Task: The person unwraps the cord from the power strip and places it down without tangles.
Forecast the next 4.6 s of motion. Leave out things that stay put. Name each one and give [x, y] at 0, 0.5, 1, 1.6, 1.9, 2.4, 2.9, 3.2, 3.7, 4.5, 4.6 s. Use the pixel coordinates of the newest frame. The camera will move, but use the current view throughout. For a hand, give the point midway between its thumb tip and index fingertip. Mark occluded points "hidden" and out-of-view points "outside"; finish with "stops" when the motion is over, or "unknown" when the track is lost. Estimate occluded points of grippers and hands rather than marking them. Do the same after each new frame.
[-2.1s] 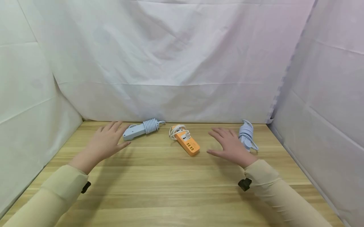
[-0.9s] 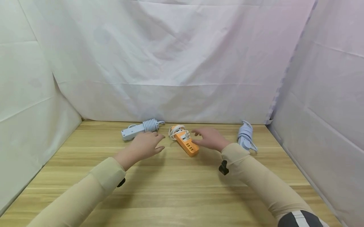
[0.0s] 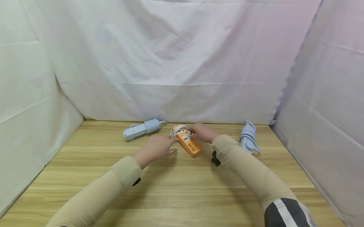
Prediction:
orange power strip with white cord: [187, 141] [186, 143] [185, 145] [180, 140] [180, 137] [180, 134] [178, 135] [177, 138] [175, 140] [175, 147] [175, 147]
left hand: [177, 146] [178, 148] [178, 146] [180, 147] [180, 143] [177, 138] [176, 139] [177, 144] [175, 145] [173, 154] [174, 154]
right hand: [188, 136] [189, 140] [188, 143] [186, 140] [184, 138] [182, 137] [179, 139] [180, 142] [181, 144] [180, 148] [181, 149]

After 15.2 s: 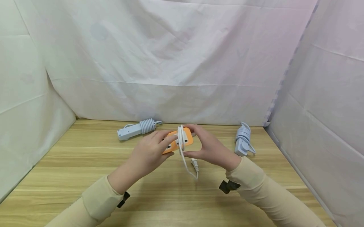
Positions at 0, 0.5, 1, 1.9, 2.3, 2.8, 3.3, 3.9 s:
orange power strip with white cord: [171, 143] [170, 141] [168, 140] [168, 138] [166, 137] [164, 140] [163, 143] [161, 141]
left hand: [175, 147] [178, 148] [179, 145] [173, 141] [169, 140] [171, 145] [169, 148] [167, 144]
right hand: [183, 141] [181, 141] [183, 140] [174, 165] [179, 159] [187, 145] [191, 134] [195, 129]

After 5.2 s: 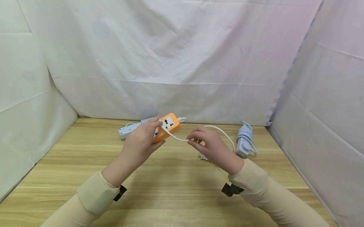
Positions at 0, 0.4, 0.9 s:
left hand: [162, 134] [161, 136] [164, 141]
right hand: [188, 143] [193, 138] [196, 130]

